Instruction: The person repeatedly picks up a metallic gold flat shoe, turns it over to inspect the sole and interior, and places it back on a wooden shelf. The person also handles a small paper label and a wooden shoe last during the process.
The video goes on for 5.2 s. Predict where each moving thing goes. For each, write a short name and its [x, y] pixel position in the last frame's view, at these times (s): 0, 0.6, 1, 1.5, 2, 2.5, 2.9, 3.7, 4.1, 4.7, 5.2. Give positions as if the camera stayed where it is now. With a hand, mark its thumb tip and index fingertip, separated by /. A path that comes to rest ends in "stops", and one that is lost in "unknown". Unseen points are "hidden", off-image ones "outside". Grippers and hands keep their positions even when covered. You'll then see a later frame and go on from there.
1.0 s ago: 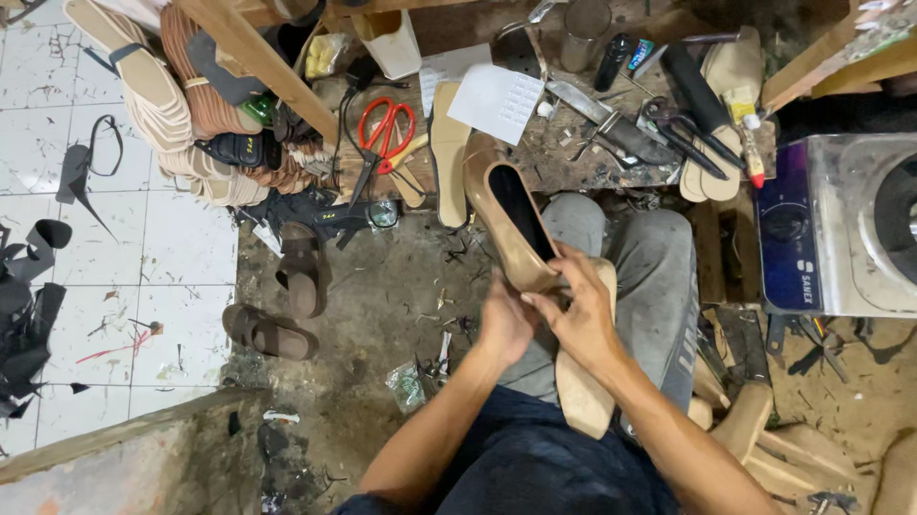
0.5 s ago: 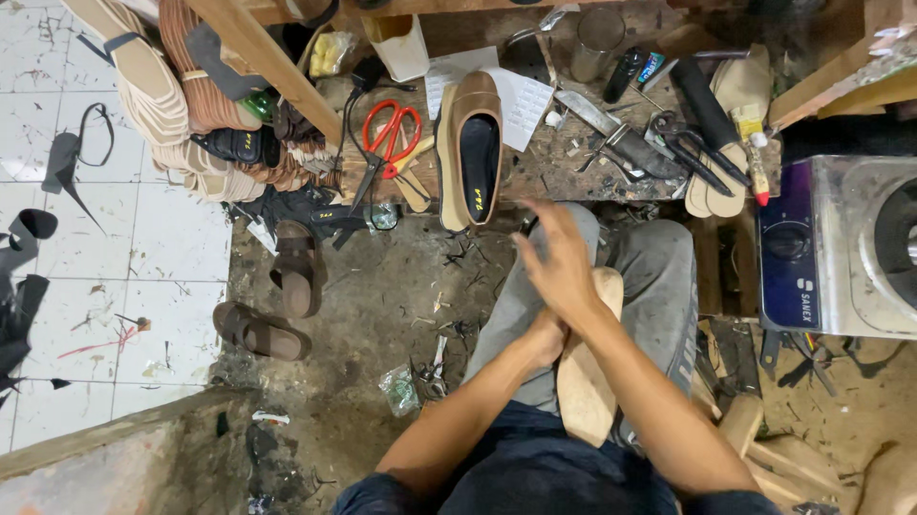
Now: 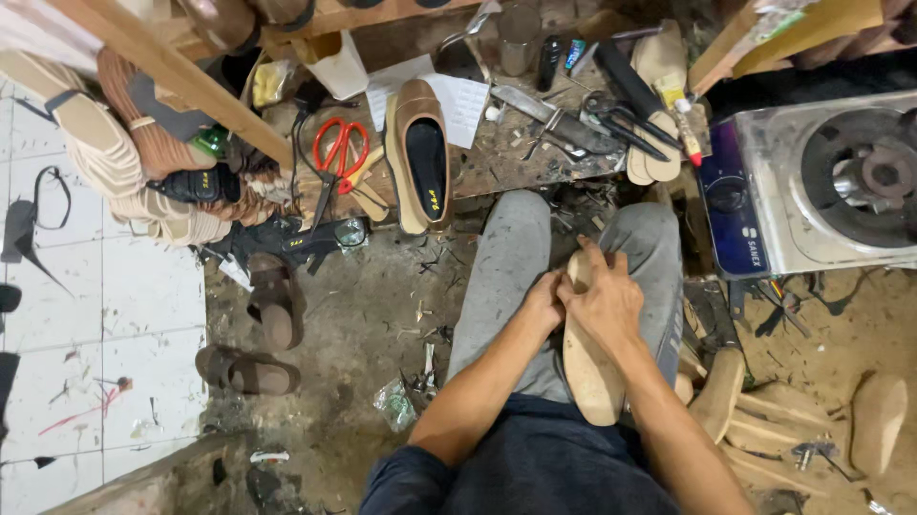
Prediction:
wooden shoe last: [592, 348] [730, 410] [747, 393] [749, 385] [751, 377] stops
metallic gold flat shoe: hidden outside outside outside [765, 71] [616, 325] [585, 338] [583, 327] [583, 340] stops
left hand: [571, 259]/[584, 260] [565, 269]/[571, 275] [571, 264]/[577, 270] [561, 247]/[589, 265] [544, 254]/[575, 258] [549, 244]/[578, 242] [559, 252]/[584, 261] [590, 233]/[592, 238] [585, 240]/[600, 246] [572, 245]/[583, 241] [573, 240]/[581, 241]
right hand: [564, 280]/[586, 236] [758, 367]/[727, 353] [760, 368]/[783, 364] outside [867, 98]/[863, 38] [596, 247]/[607, 238] [564, 262]/[585, 245] [580, 232]/[569, 247] [589, 251]/[585, 258] [578, 240]/[576, 254] [582, 242]/[576, 256]

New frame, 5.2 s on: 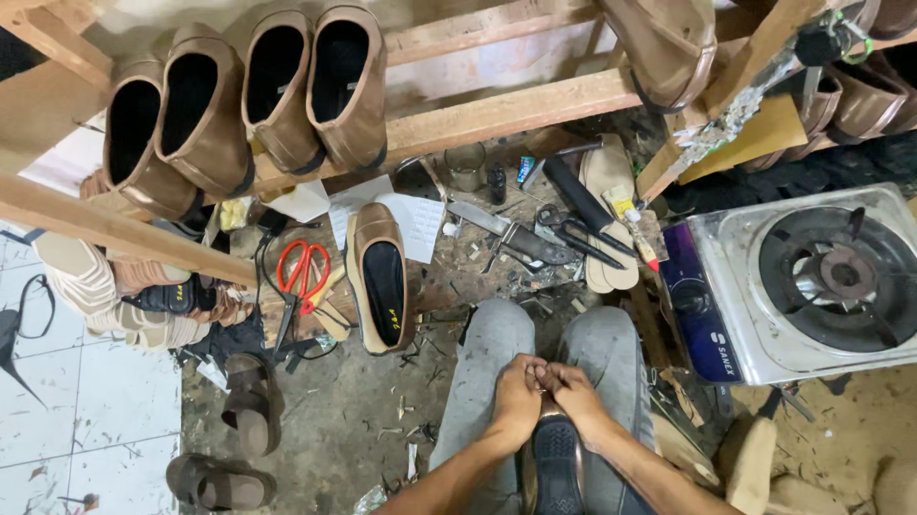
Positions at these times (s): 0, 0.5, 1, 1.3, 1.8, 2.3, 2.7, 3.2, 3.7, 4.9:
metallic gold flat shoe: [555, 465] [552, 506] outside outside [431, 445] [488, 439] [464, 402] [498, 392] [514, 414] [578, 465]
left hand: [529, 365]/[539, 364] [565, 428]/[566, 419] [508, 381]/[552, 400] [464, 509]/outside [371, 441]/[469, 435] [431, 396]/[510, 392] [398, 376]/[493, 356] [421, 412]/[465, 362] outside/[499, 465] outside/[436, 466]
right hand: [539, 367]/[535, 380] [591, 423]/[592, 410] outside outside/[634, 440] outside/[546, 463] outside outside outside/[555, 453] outside/[554, 437] [698, 492]/[669, 439]

